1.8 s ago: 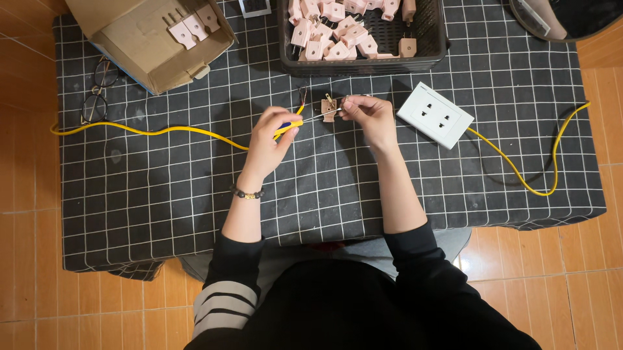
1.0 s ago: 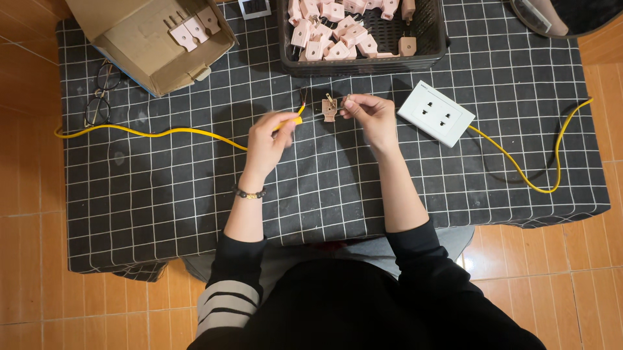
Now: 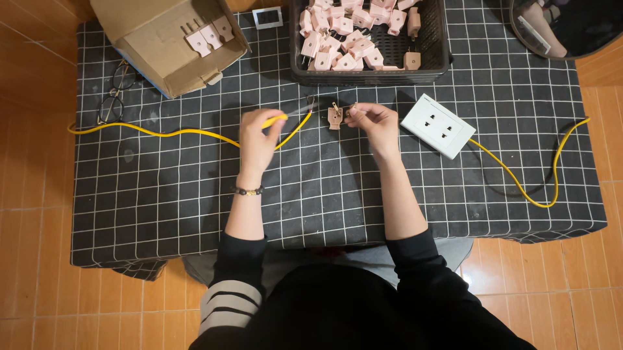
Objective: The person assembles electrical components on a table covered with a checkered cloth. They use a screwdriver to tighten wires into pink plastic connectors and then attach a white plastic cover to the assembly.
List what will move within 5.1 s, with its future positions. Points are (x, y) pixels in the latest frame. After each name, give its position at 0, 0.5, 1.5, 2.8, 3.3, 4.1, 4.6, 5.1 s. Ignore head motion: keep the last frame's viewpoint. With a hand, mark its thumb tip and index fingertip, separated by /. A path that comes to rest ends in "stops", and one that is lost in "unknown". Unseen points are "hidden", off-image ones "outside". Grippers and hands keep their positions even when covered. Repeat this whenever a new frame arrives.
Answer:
yellow-handled screwdriver: (283, 118) (266, 116) (266, 116) (266, 116) (266, 116) (268, 114) (284, 126) (289, 130)
metal plug pin: (349, 113) (345, 111) (333, 113) (319, 123) (312, 122) (322, 120) (330, 118) (329, 119)
left hand: (283, 120)/(284, 114) (299, 129)/(304, 117) (320, 137)/(332, 126) (318, 134)/(317, 133) (319, 137)/(317, 137) (277, 122)/(273, 108) (284, 125)/(282, 123) (290, 127)/(288, 125)
right hand: (350, 110)/(351, 107) (351, 109)/(350, 108) (341, 115)/(340, 112) (326, 127)/(328, 123) (321, 133)/(320, 131) (330, 119)/(332, 118) (336, 115)/(340, 112) (335, 119)/(338, 113)

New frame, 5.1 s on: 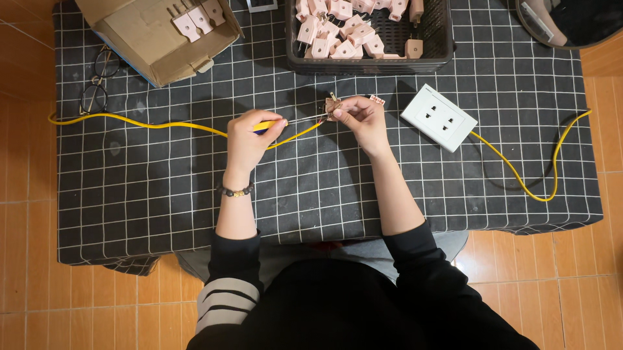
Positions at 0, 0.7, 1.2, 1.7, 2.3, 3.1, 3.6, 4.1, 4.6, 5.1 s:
yellow-handled screwdriver: (284, 122) (287, 124) (294, 124) (292, 122) (304, 133) (307, 146) (306, 132) (295, 118) stops
metal plug pin: (333, 96) (333, 96) (333, 96) (333, 96) (333, 96) (333, 104) (347, 93) (342, 100) (339, 105) (340, 106)
left hand: (286, 119)/(284, 117) (279, 118)/(281, 117) (294, 128)/(298, 122) (300, 130)/(295, 117) (300, 136)/(302, 130) (304, 152)/(304, 147) (309, 138)/(308, 127) (297, 123)/(295, 114) (294, 123)/(295, 114) (291, 120)/(298, 112)
right hand: (332, 110)/(336, 105) (331, 114)/(335, 109) (332, 112)/(335, 108) (334, 109)/(338, 107) (334, 114)/(331, 105) (333, 111)/(333, 104) (347, 94)/(345, 90) (348, 95)/(342, 91) (343, 101)/(340, 95) (342, 104)/(340, 101)

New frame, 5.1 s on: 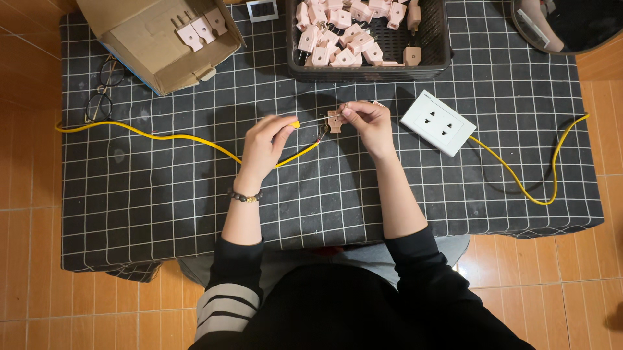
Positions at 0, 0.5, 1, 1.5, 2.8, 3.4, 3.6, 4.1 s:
yellow-handled screwdriver: (297, 124) (296, 127) (297, 124) (297, 126) (269, 118) stops
metal plug pin: (322, 124) (322, 124) (322, 124) (322, 124) (321, 119) (337, 147) (339, 151) (340, 153)
metal plug pin: (340, 112) (338, 114) (340, 112) (340, 113) (354, 100) (332, 129) stops
left hand: (293, 126)/(299, 119) (286, 123)/(291, 120) (292, 127)/(295, 119) (295, 128)/(296, 118) (319, 139)/(329, 128) (323, 143)/(330, 144) (325, 146)/(330, 147) (324, 147)/(330, 149)
right hand: (342, 110)/(341, 107) (341, 111)/(339, 108) (342, 109)/(341, 106) (342, 110)/(342, 106) (354, 99)/(352, 97) (334, 123)/(331, 119) stops

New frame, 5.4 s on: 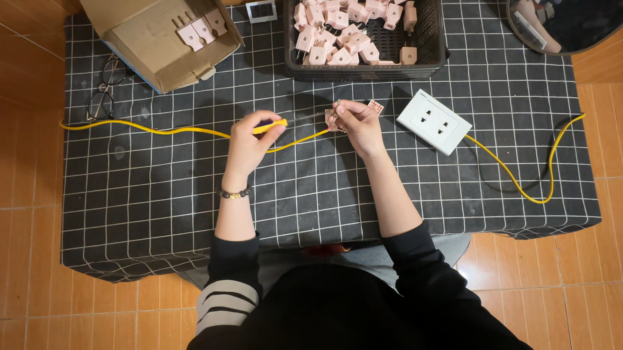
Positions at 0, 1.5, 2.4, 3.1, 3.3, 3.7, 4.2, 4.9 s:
yellow-handled screwdriver: (284, 122) (291, 124) (298, 125) (273, 121) stops
pink plug shell half: (375, 107) (375, 107) (375, 107) (375, 107) (375, 109) (369, 108) (338, 112) (336, 108)
metal plug pin: (336, 108) (336, 108) (336, 109) (338, 109) (346, 105) (349, 114) (344, 99) (344, 99)
left hand: (285, 126)/(280, 118) (287, 126)/(290, 120) (294, 129)/(300, 127) (314, 135)/(317, 129) (313, 132)/(315, 127) (316, 134)/(317, 128) (310, 131)/(317, 116) (312, 133)/(322, 118)
right hand: (334, 107)/(331, 102) (336, 109)/(334, 104) (336, 109)/(335, 104) (340, 106)/(338, 103) (363, 103)/(369, 96) (363, 117)/(374, 98) (331, 114)/(334, 106) (331, 108)/(329, 101)

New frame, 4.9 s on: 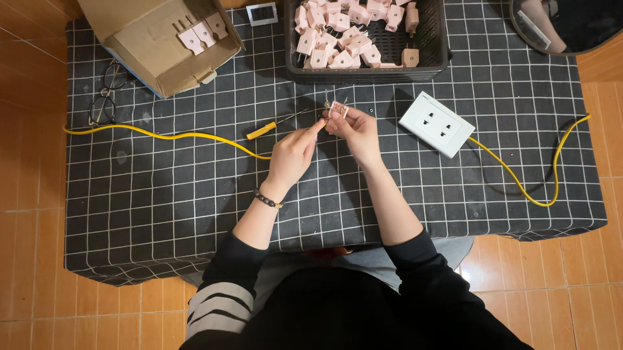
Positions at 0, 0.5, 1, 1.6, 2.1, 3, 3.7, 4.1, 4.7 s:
yellow cable with stripped end: (201, 135) (202, 136) (201, 139) (197, 150) (195, 153) (191, 160) (198, 154) (197, 154) (197, 159)
pink plug shell half: (338, 112) (338, 115) (340, 114) (322, 133) (318, 151) (311, 156) (319, 131) (317, 133) (299, 168)
metal plug pin: (327, 103) (328, 105) (323, 109) (315, 127) (308, 144) (303, 146) (311, 129) (315, 120) (292, 160)
metal plug pin: (346, 102) (346, 104) (349, 103) (331, 120) (315, 135) (312, 142) (320, 127) (324, 119) (298, 155)
left hand: (314, 136)/(324, 122) (318, 139)/(328, 126) (325, 146)/(333, 133) (305, 136)/(311, 132) (305, 136)/(311, 140) (305, 140)/(310, 146) (319, 144)/(319, 119) (299, 128)/(312, 114) (327, 164)/(333, 143)
right hand: (333, 111)/(331, 104) (336, 108)/(329, 107) (340, 108)/(331, 105) (322, 123)/(310, 129) (313, 139)/(304, 145) (306, 157)/(303, 161) (312, 131)/(306, 128) (311, 129)/(305, 131) (287, 173)/(288, 178)

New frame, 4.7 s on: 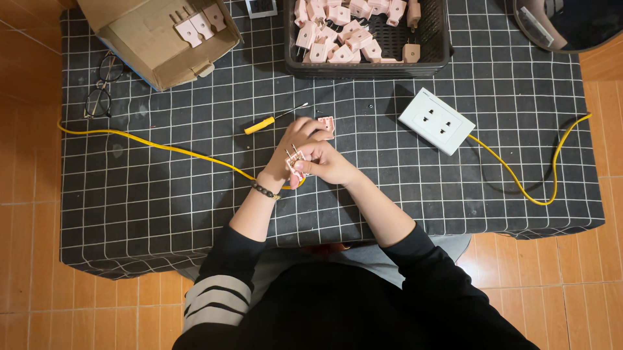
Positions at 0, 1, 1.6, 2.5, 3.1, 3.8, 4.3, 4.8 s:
pink plug shell half: (326, 124) (281, 112) (308, 121) (315, 121) (313, 126) (314, 122) (318, 123) (296, 122)
pink plug shell half: (296, 163) (309, 130) (316, 125) (318, 129) (316, 132) (316, 129) (318, 127) (297, 126)
metal plug pin: (289, 156) (305, 117) hidden hidden hidden hidden hidden hidden
metal plug pin: (296, 151) (314, 116) hidden hidden hidden hidden hidden hidden
left hand: (326, 159)/(331, 138) (285, 118)/(283, 98) (302, 127)/(311, 117) (312, 134)/(319, 127) (314, 140)/(317, 128) (312, 138)/(318, 127) (308, 129)/(308, 103) (296, 117)/(296, 115)
right hand: (284, 169)/(285, 174) (304, 126)/(297, 126) (307, 120)/(302, 120) (311, 121)/(306, 116) (308, 125)/(302, 119) (317, 128)/(304, 119) (305, 129)/(305, 115) (314, 120)/(316, 117)

